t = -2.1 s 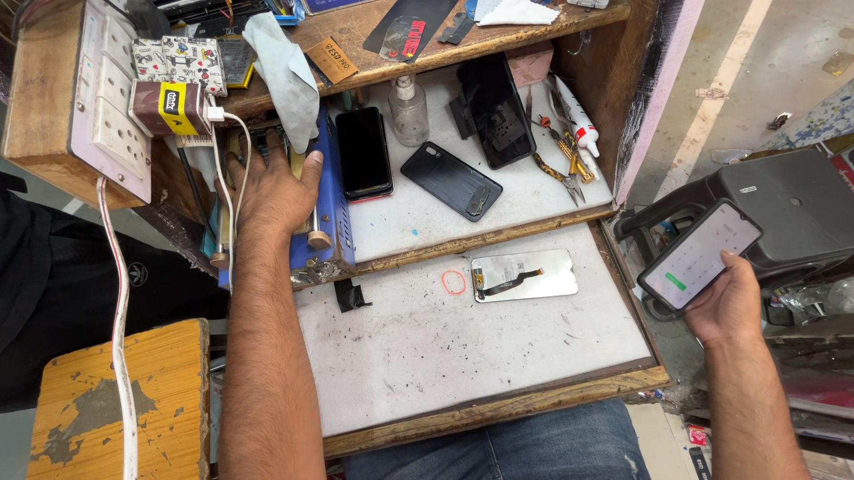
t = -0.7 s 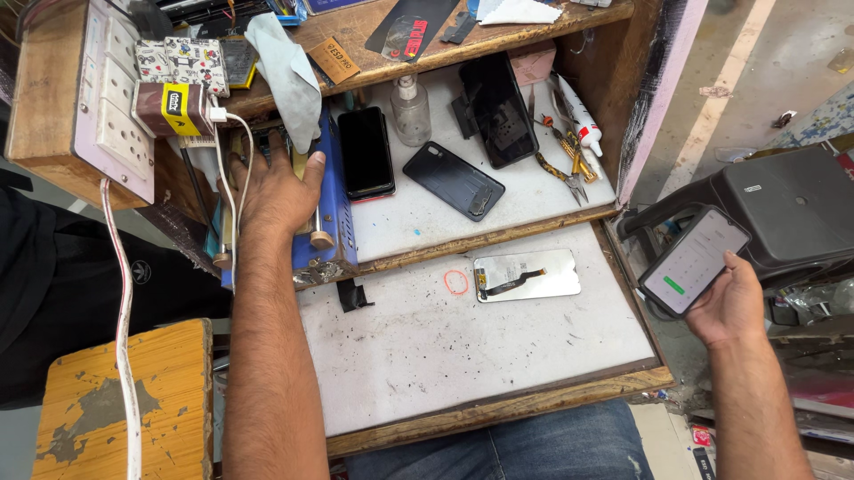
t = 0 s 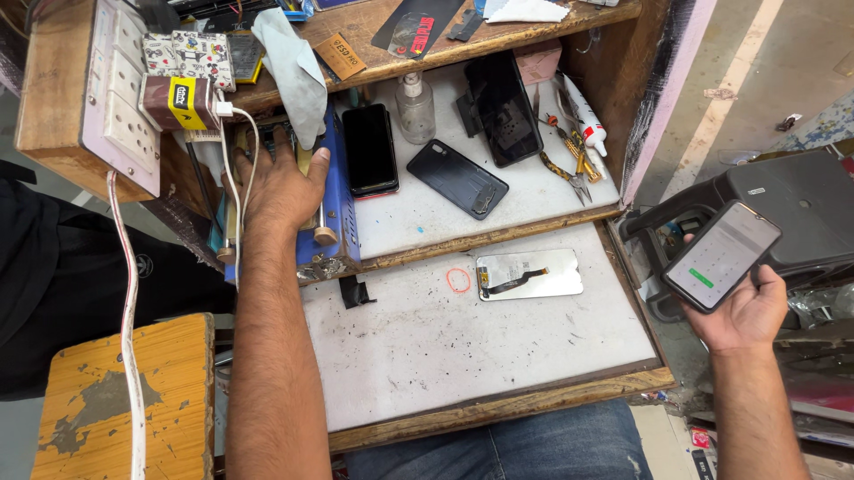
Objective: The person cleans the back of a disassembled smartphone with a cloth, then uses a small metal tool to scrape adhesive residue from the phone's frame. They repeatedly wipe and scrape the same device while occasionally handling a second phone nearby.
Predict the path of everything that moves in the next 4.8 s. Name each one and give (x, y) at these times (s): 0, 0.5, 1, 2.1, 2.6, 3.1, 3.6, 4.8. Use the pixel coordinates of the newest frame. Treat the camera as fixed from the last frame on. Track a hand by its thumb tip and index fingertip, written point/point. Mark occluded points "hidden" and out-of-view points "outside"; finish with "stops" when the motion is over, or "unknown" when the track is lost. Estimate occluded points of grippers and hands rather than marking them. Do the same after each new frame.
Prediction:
black smartphone with dialer screen: (722, 256) (731, 266) (483, 226) (367, 135) stops
disassembled phone frame: hidden hidden hidden (278, 146) (389, 230) (483, 352) (489, 333) (490, 328)
left hand: (322, 152)/(278, 133) (325, 152)/(282, 133) (329, 147)/(286, 125) (306, 157)/(288, 150) (395, 272)/(366, 247) (452, 345)/(460, 331) (449, 333)/(452, 320) (473, 344)/(465, 332)
right hand: (761, 252)/(716, 214) (764, 266)/(723, 233) (508, 204)/(468, 217) (432, 261)/(420, 239) (551, 313)/(539, 284) (518, 328)/(508, 319) (533, 324)/(524, 283) (519, 324)/(518, 274)

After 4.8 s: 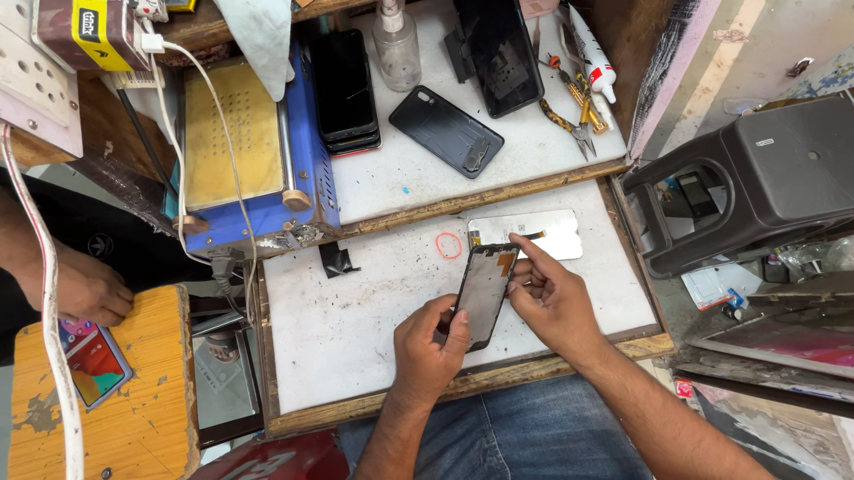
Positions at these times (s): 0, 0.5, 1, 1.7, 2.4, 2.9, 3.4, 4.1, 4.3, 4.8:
disassembled phone frame: (483, 295) (486, 294) (484, 293) (478, 294) (476, 296) (475, 292) (474, 291) (472, 295) (464, 295) (451, 290)
right hand: (513, 289)/(513, 237) (514, 285)/(516, 234) (511, 300)/(516, 235) (504, 305)/(506, 230) (503, 308)/(502, 233) (496, 299)/(490, 248) (497, 299)/(492, 251) (499, 288)/(489, 262) (490, 293)/(480, 272) (487, 305)/(475, 283)

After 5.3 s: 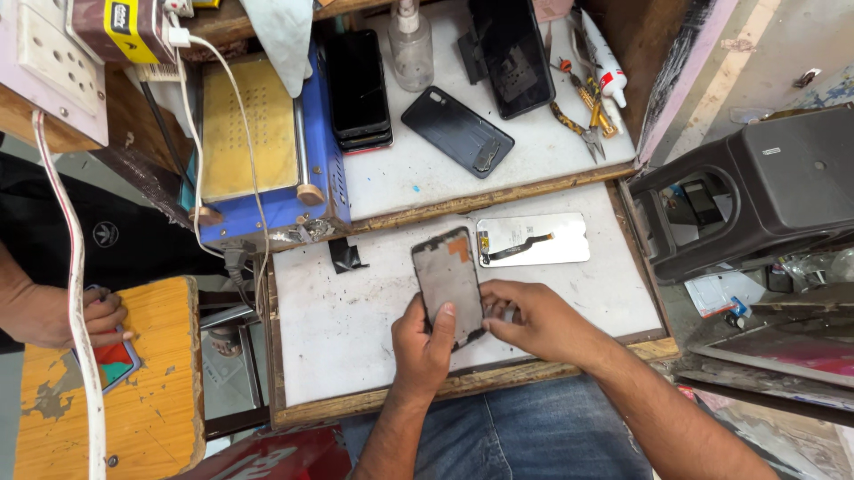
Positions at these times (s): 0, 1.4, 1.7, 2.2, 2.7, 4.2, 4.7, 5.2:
disassembled phone frame: (448, 287) (433, 285) (433, 287) (469, 297) (451, 296) (447, 294) (454, 291) (445, 283)
small metal scraper blade: hidden hidden hidden hidden (289, 239) (385, 267) stops
left hand: (448, 306)/(451, 297) (436, 306)/(441, 296) (438, 307)/(439, 293) (347, 281)/(338, 270) (301, 237)/(296, 246) (389, 267)/(385, 269) (443, 272)/(442, 271) (462, 272)/(457, 272)
right hand: (485, 324)/(472, 300) (478, 319)/(468, 289) (481, 312)/(474, 291) (511, 277)/(500, 278) (487, 292)/(475, 266) (486, 305)/(475, 280) stops

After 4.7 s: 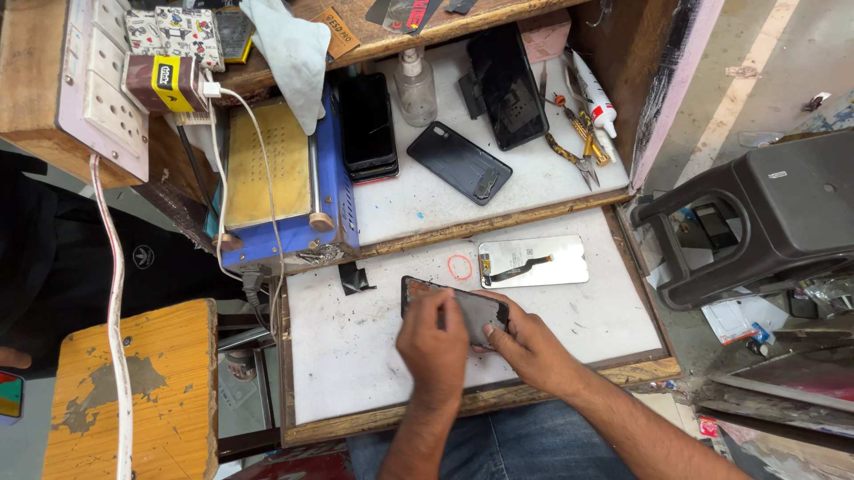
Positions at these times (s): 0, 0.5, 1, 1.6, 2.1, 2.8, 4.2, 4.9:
disassembled phone frame: (460, 313) (452, 306) (455, 316) (456, 312) (457, 312) (449, 300) (476, 292) (473, 282)
small metal scraper blade: (392, 286) (391, 283) (390, 280) (390, 281) (399, 276) hidden (466, 292) (496, 283)
left hand: (448, 294)/(448, 294) (467, 294)/(462, 295) (392, 280)/(381, 275) (393, 286)/(385, 274) (397, 277)/(393, 273) (509, 306)/(510, 303) (462, 297)/(460, 282) (497, 288)/(495, 279)
right hand: (487, 329)/(478, 296) (491, 333)/(482, 296) (490, 326)/(476, 290) (490, 324)/(477, 288) (488, 327)/(476, 292) (492, 330)/(484, 278) (476, 308)/(463, 297) (479, 327)/(468, 314)

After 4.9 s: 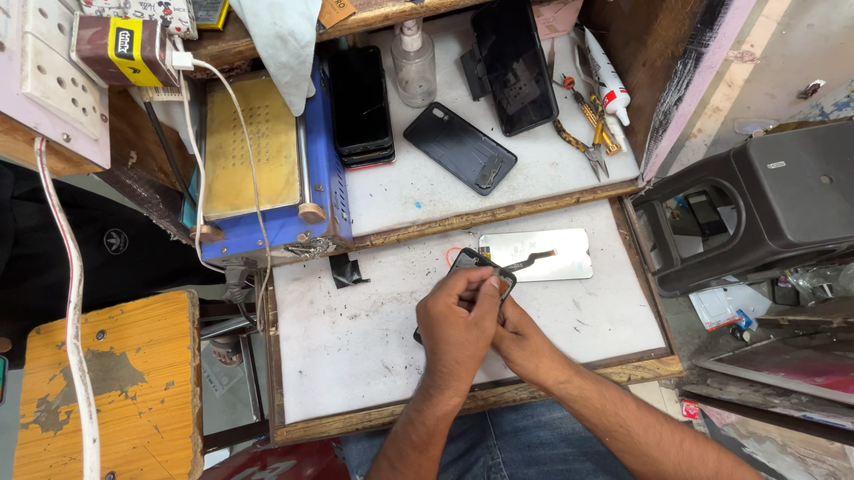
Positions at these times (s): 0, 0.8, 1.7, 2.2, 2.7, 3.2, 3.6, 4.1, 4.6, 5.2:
disassembled phone frame: (470, 273) (461, 275) (474, 326) (489, 309) (490, 310) (491, 308) (493, 304) (471, 309) (450, 303) (461, 302)
small metal scraper blade: (495, 276) hidden hidden hidden hidden hidden hidden hidden (394, 287) (403, 275)
left hand: (496, 281)/(495, 272) (499, 285)/(500, 276) (449, 302)/(445, 294) (477, 301)/(474, 294) (471, 292)/(466, 284) (481, 296)/(476, 288) (480, 290)/(475, 284) (427, 308)/(422, 306) (399, 292)/(398, 289) (402, 274)/(395, 263)
right hand: (475, 320)/(464, 306) (472, 317)/(458, 302) (480, 313)/(465, 287) (476, 325)/(460, 279) (478, 327)/(465, 279) (480, 319)/(468, 276) (484, 322)/(470, 278) (499, 311)/(503, 265) (499, 311)/(478, 259) (495, 301)/(470, 276)

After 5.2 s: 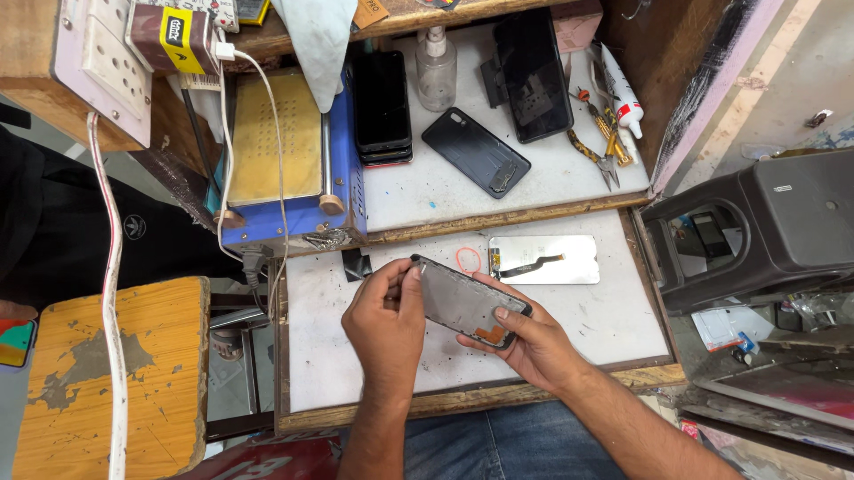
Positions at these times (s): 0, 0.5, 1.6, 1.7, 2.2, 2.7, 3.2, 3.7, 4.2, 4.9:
disassembled phone frame: (467, 304) (467, 302) (444, 285) (444, 288) (442, 289) (443, 300) (456, 324) (459, 327) (452, 334) (474, 342)
small metal scraper blade: (416, 269) (418, 263) (498, 306) (505, 310) (445, 308) (393, 307) (348, 305) stops
left hand: (412, 272)/(405, 261) (415, 265)/(413, 257) (485, 298)/(482, 296) (496, 308)/(489, 305) (497, 312)/(493, 308) (474, 319)/(472, 305) (365, 325)/(360, 309) (487, 362)/(463, 286) (479, 370)/(452, 296) (505, 371)/(478, 300)
right hand: (501, 304)/(477, 279) (497, 307)/(476, 280) (474, 318)/(465, 275) (473, 317)/(464, 276) (472, 321)/(459, 290) (476, 338)/(457, 289) (490, 324)/(482, 291) (496, 319)/(480, 289) (513, 297)/(507, 285) (507, 289)/(513, 288)

